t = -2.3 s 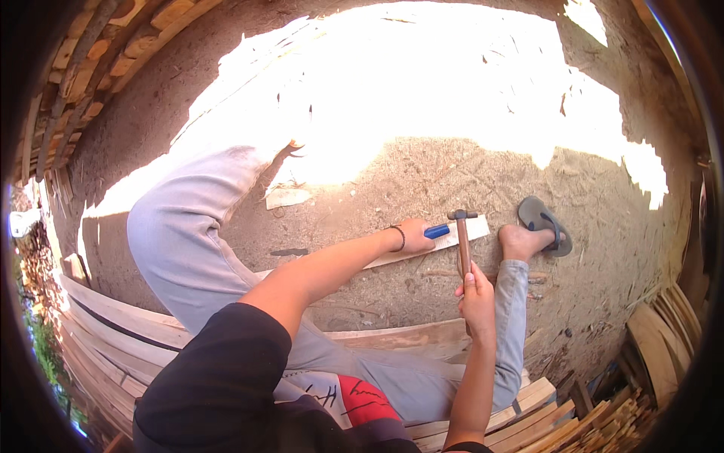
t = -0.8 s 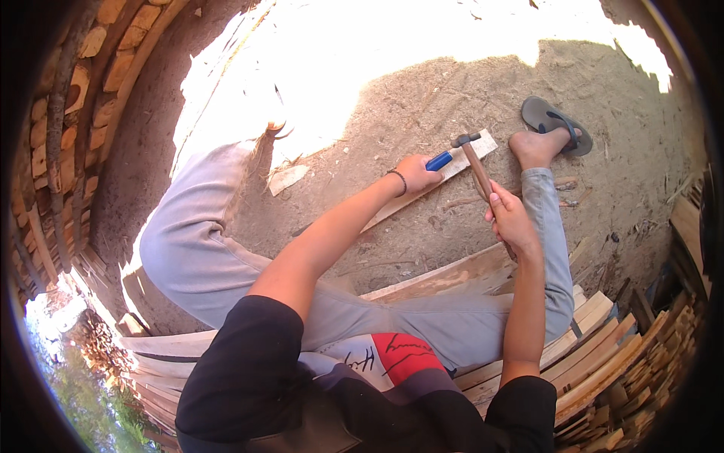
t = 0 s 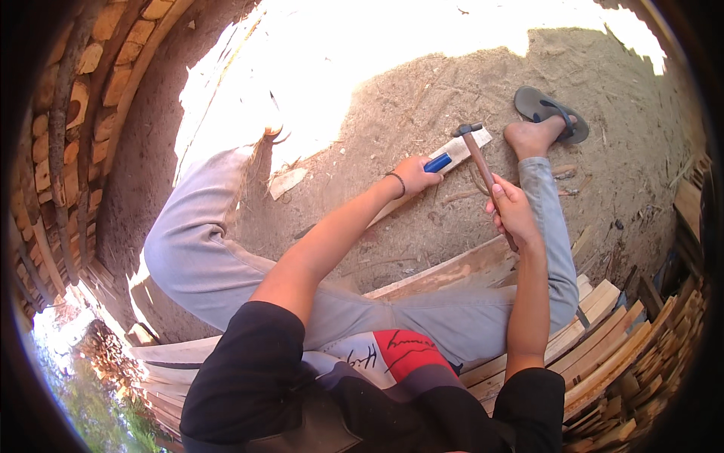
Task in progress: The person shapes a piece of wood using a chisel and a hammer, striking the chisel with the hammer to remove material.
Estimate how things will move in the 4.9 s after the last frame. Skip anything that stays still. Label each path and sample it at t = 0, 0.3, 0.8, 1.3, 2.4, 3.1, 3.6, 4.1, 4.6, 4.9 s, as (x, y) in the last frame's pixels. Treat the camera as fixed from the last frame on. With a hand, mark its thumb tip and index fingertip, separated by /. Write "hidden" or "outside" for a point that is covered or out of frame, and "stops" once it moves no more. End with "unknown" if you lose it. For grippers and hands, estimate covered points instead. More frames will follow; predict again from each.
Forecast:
wooden-handled hammer: (489, 181) (494, 180) (485, 190) (483, 187) (441, 231) (438, 231) (442, 227) (476, 185) (529, 194) (537, 195)
blue-handled chisel: (428, 169) (427, 166) (424, 163) (425, 164) (238, 184) hidden hidden (363, 140) (381, 190) (393, 160)
long pale wooden plank: (385, 208) (386, 209) (378, 210) (377, 212) (321, 268) (343, 232) (360, 219) (360, 219) (375, 197) (392, 167)
left hand: (442, 179)/(433, 176) (442, 177)/(433, 175) (439, 176)/(429, 174) (444, 175)/(428, 174) (273, 90)/(273, 103) unknown
right hand: (491, 187)/(485, 174) (498, 187)/(491, 173) (497, 188)/(490, 176) (490, 190)/(486, 175) (452, 232)/(459, 238) (371, 213)/(374, 211) (445, 222)/(440, 216) (465, 195)/(474, 195) (520, 171)/(521, 178) (527, 173)/(519, 179)

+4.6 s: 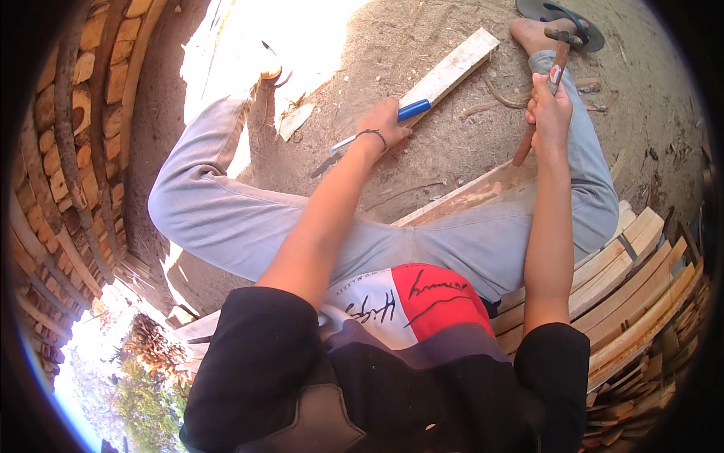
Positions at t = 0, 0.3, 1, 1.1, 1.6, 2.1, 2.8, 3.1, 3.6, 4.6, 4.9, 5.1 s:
wooden-handled hammer: (549, 91) (557, 91) (517, 133) (511, 146) (500, 139) (507, 112) (512, 109) (537, 87) (532, 75) (558, 72) (555, 71) (549, 64)
blue-handled chisel: (394, 117) (399, 82) (374, 96) (378, 91) (370, 91) (399, 44) (403, 69) (434, 55) (433, 51) (420, 49) stops
long pale wooden plank: (387, 122) (396, 86) (382, 111) (386, 109) (375, 122) (372, 129) stops
left hand: (409, 132)/(395, 109) (417, 92)/(400, 76) (388, 105)/(374, 97) (390, 108)/(378, 98) (382, 96)/(374, 98) (439, 24)/(422, 39) (452, 34)/(441, 36) (463, 55)/(441, 55) (459, 57)/(446, 53) (454, 44)/(438, 47) stops
right hand: (535, 72)/(538, 80) (542, 73)/(535, 81) (511, 115)/(507, 109) (506, 127)/(503, 119) (494, 124)/(492, 113) (498, 105)/(493, 95) (503, 105)/(497, 96) (540, 64)/(529, 54) (519, 47)/(503, 43) (515, 16)/(508, 29) (506, 10)/(500, 24) (497, 4)/(491, 19)

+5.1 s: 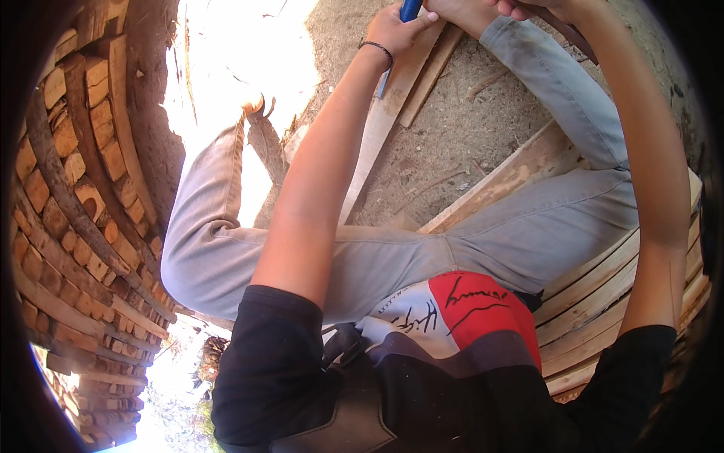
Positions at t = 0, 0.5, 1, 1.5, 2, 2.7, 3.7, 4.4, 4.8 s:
wooden-handled hammer: (554, 23) (550, 14) (550, 13) (544, 9) hidden hidden hidden (528, 106) (499, 127)
blue-handled chisel: (400, 31) (398, 31) (395, 33) (390, 34) (389, 36) (382, 39) (381, 52) (310, 80) (325, 117)
left hand: (433, 15)/(413, 22) (432, 17)/(414, 18) (426, 13)/(407, 15) (421, 12)/(408, 22) (418, 11)/(405, 24) (405, 8)/(394, 27) (404, 10)/(394, 24) (350, 78)/(338, 83) (352, 106)/(339, 104)
right hand: outside outside outside outside outside outside outside (520, 105)/(508, 62) (488, 135)/(485, 84)

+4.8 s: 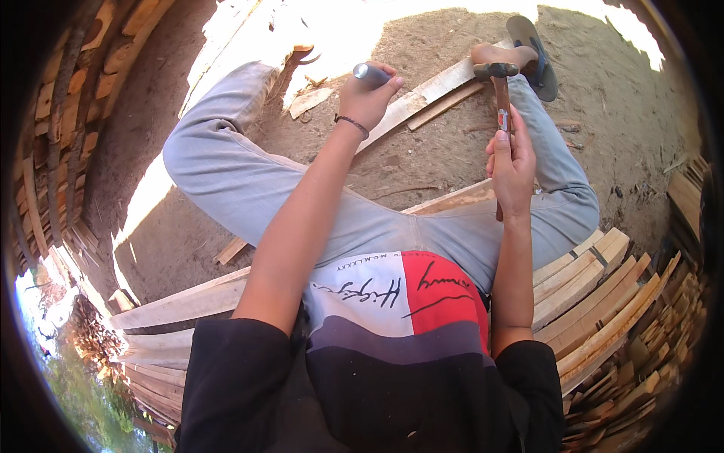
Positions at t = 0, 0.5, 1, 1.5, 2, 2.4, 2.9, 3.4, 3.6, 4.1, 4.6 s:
wooden-handled hammer: (503, 134) (503, 140) (504, 140) (442, 101) (439, 98) (433, 96) (463, 99) (453, 118) (417, 123) (502, 131) (508, 124)
blue-handled chisel: (374, 79) (384, 85) (386, 87) (397, 87) (399, 87) (398, 88) (384, 81) (319, 64) (340, 60) (433, 52) (422, 85)
left hand: (402, 82)/(390, 77) (405, 88)/(398, 84) (408, 91)/(400, 85) (416, 94)/(405, 87) (418, 92)/(404, 89) (416, 92)/(402, 91) (401, 83)/(394, 80) (322, 46)/(315, 51) (346, 45)/(339, 49) (462, 43)/(449, 48) (476, 65)/(465, 65)
right hand: (497, 133)/(503, 107) (497, 140)/(504, 115) (498, 140)/(505, 114) (456, 128)/(435, 88) (455, 117)/(432, 81) (449, 116)/(427, 80) (464, 116)/(462, 78) (456, 130)/(457, 110) (422, 140)/(419, 120) (495, 120)/(500, 105) (508, 109)/(509, 97)

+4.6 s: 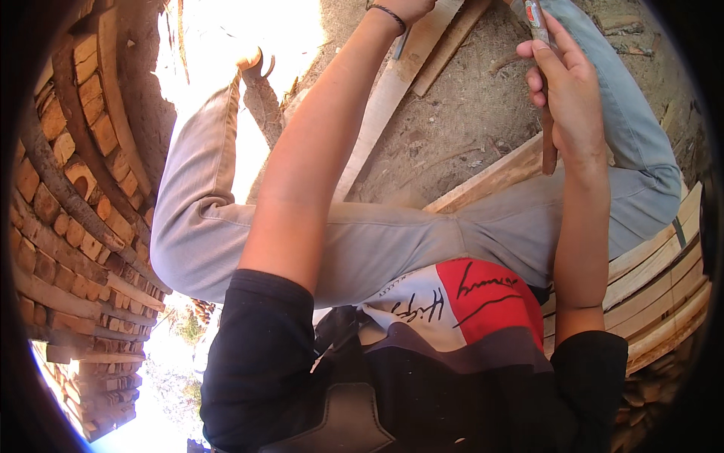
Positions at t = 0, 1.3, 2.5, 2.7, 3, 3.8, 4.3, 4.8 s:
wooden-handled hammer: (543, 62) (598, 67) (618, 38) (616, 29) (616, 27) (610, 22) (594, 35) (626, 59)
blue-handled chisel: (404, 32) (401, 43) (401, 43) (402, 42) (401, 43) (401, 44) (401, 46) (384, 9)
left hand: outside outside outside outside outside outside outside outside/(398, 3)
right hand: (536, 41)/(532, 12) outside outside outside outside outside outside (616, 31)/(607, 1)

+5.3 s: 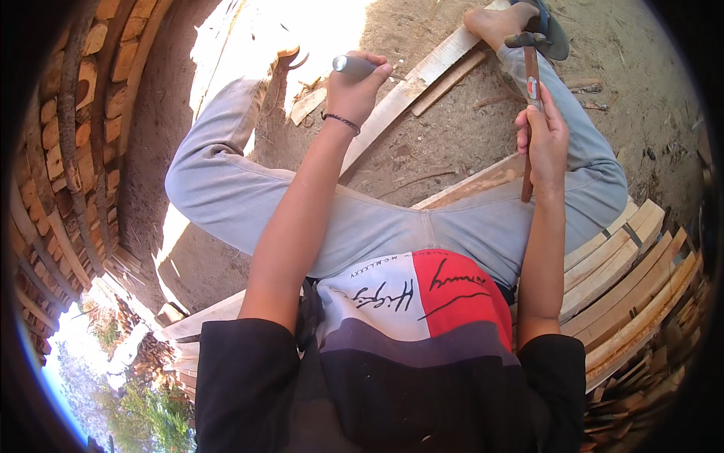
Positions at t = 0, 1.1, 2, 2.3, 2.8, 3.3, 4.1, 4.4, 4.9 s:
wooden-handled hammer: (534, 108) (525, 122) (424, 95) (410, 97) (488, 87) (499, 111) (407, 147) (407, 147) (423, 147)
blue-handled chisel: (365, 70) (379, 70) (392, 72) (392, 71) (362, 89) (328, 51) hidden hidden hidden
left hand: (389, 65)/(381, 62) (403, 69)/(393, 67) (413, 76)/(404, 70) (412, 75)/(404, 69) (380, 83)/(370, 80) (344, 45)/(331, 39) outside outside outside
right hand: (530, 107)/(533, 83) (525, 118)/(529, 92) (446, 123)/(428, 77) (444, 117)/(424, 70) (492, 90)/(492, 62) (494, 108)/(491, 88) (424, 80)/(419, 80) (433, 120)/(433, 120) (441, 140)/(437, 137)

